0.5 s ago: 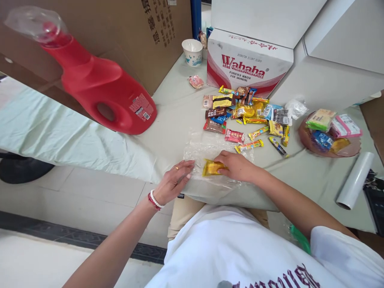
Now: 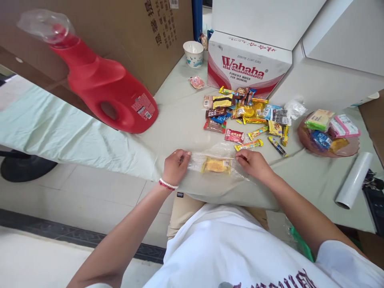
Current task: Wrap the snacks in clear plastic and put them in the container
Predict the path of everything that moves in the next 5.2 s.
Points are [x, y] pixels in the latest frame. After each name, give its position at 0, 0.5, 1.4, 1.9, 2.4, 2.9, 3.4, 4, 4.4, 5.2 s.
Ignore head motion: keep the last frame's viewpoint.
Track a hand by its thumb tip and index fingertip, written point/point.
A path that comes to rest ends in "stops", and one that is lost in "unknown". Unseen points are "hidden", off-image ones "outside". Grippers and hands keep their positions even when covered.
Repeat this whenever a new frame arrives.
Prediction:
clear plastic sheet: [216, 162] [210, 157] [222, 159] [208, 157] [209, 158] [223, 164] [212, 155] [214, 156] [242, 161] [338, 144]
yellow snack packet: [216, 166] [209, 162] [220, 164] [210, 160] [211, 159] [211, 156] [209, 155] [212, 155] [242, 161] [338, 144]
left hand: [189, 154]/[189, 161] [187, 148]/[181, 145] [212, 166]/[217, 159] [194, 162]/[200, 159] [202, 150]/[203, 151] [219, 172]/[222, 157] [216, 174]/[222, 161] [212, 156]/[207, 153] [239, 185]/[248, 173] [207, 173]/[208, 167]
right hand: [238, 160]/[234, 162] [212, 169]/[205, 162] [219, 142]/[228, 145] [216, 166]/[205, 161] [212, 179]/[206, 164] [237, 168]/[237, 163] [220, 151]/[216, 152] [221, 157]/[217, 153] [248, 162]/[241, 155] [344, 146]/[342, 148]

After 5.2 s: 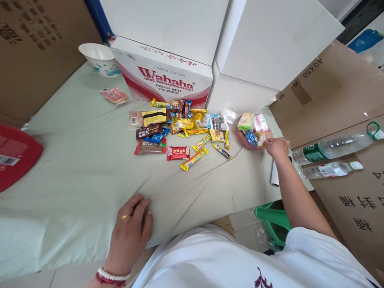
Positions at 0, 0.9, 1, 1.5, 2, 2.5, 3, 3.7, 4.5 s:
clear plastic sheet: [229, 116] [229, 111] [226, 127] [182, 187] [182, 189] [185, 193] [187, 196] [186, 205] [180, 201]
left hand: [149, 212]/[151, 203] [141, 221]/[147, 218] [147, 217]/[152, 213] [188, 196]/[189, 197] [185, 198]/[188, 201] [186, 201]/[186, 205] [181, 210]/[180, 216] [168, 202]/[171, 195] [158, 206]/[160, 214]
right hand: [266, 140]/[267, 141] [238, 116]/[241, 117] [236, 136]/[236, 135] [189, 199]/[192, 196] [191, 201]/[192, 200] [191, 207]/[193, 205] [196, 200]/[195, 198] [201, 190]/[204, 191] [202, 187]/[204, 185]

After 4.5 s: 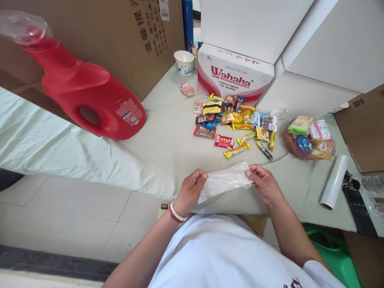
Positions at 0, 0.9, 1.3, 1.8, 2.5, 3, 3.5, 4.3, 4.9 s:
clear plastic sheet: [225, 181] [208, 176] [203, 186] [224, 174] [214, 181] [221, 177] [222, 178] [217, 175] [208, 181]
left hand: [208, 178]/[206, 186] [193, 179]/[189, 168] [178, 202]/[183, 194] [224, 178]/[221, 181] [211, 168]/[209, 172] [211, 173]/[207, 170] [213, 174]/[211, 177] [200, 169]/[195, 173] [177, 167]/[172, 165]
right hand: [245, 175]/[246, 176] [233, 164]/[227, 159] [241, 165]/[236, 168] [236, 173]/[229, 176] [225, 173]/[228, 164] [232, 164]/[234, 164] [233, 166]/[235, 166] [237, 164]/[239, 169] [242, 165]/[244, 169]

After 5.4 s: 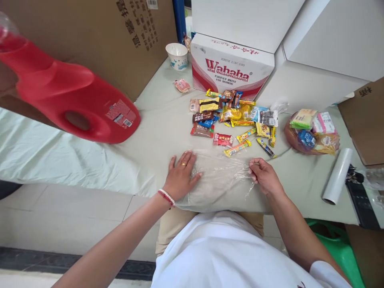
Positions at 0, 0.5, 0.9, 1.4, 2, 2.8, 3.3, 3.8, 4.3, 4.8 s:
clear plastic sheet: [221, 176] [215, 182] stops
yellow snack packet: [230, 115] [230, 115] [230, 115] [230, 115] [230, 115] [214, 177] [195, 181] stops
dark red snack packet: hidden hidden hidden hidden hidden hidden hidden [224, 159] [212, 178] [211, 186]
grey snack packet: [268, 117] [268, 117] [268, 117] [266, 129] [268, 131] [270, 133] stops
left hand: [200, 172]/[197, 155] [197, 173]/[193, 155] [197, 185]/[194, 159] [197, 186]/[190, 157] [197, 190]/[190, 158] [197, 195]/[192, 163] [197, 190]/[192, 161] [193, 181]/[193, 162] unknown
right hand: [247, 163]/[249, 165] [294, 143]/[299, 138] [319, 147]/[319, 140] [266, 130]/[268, 127] [241, 115]/[247, 112] [216, 172]/[211, 157] [224, 121]/[223, 114] [232, 148]/[223, 148] [217, 168]/[211, 160] [214, 194]/[206, 170]

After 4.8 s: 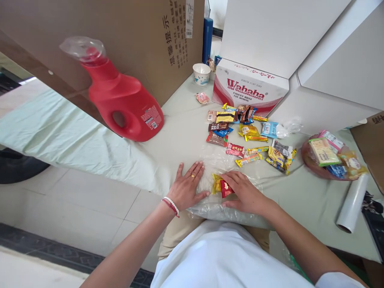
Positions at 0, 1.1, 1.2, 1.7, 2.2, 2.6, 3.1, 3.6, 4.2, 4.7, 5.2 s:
clear plastic sheet: [222, 194] [222, 194] [222, 194] [222, 194] [222, 185] [223, 177] [220, 174] [218, 170] [216, 167] [222, 173] [212, 170]
yellow snack packet: [217, 184] [217, 184] [217, 184] [217, 184] [217, 184] [217, 184] [217, 184] [223, 170] [224, 168] [228, 171] [216, 172]
dark red snack packet: [226, 189] [218, 180] [219, 181] [220, 184] [235, 182] [235, 182] [235, 182] [219, 180] [232, 179] [229, 179] hidden
left hand: [209, 191]/[206, 166] [202, 193]/[205, 174] [200, 191]/[203, 173] [196, 190]/[197, 171] [194, 210]/[200, 207] [196, 186]/[200, 188] [198, 170]/[196, 176] [195, 168]/[194, 171] [224, 183]/[230, 176] [224, 184]/[228, 177] [223, 184]/[225, 181]
right hand: [223, 200]/[218, 175] [215, 191]/[215, 171] [213, 193]/[215, 170] [218, 191]/[212, 172] [247, 223]/[244, 212] [253, 189]/[250, 191] [241, 168]/[239, 171] [221, 187]/[215, 179] [232, 166]/[223, 163] [223, 154]/[224, 152] [227, 180]/[225, 183]

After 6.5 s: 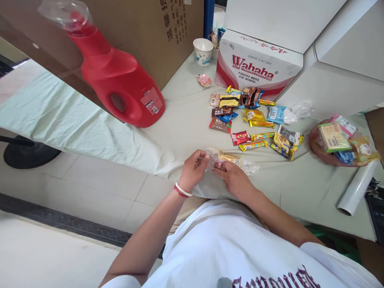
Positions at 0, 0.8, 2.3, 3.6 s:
clear plastic sheet: [228, 162] [232, 160] [376, 143] hidden
yellow snack packet: [227, 158] [230, 156] [375, 142] hidden
dark red snack packet: [221, 165] [232, 165] [372, 145] hidden
left hand: [209, 155]/[209, 157] [226, 162]/[230, 160] [206, 166]/[202, 153] [206, 169]/[209, 167]
right hand: [220, 175]/[211, 172] [240, 166]/[238, 157] outside [316, 106]/[316, 105]

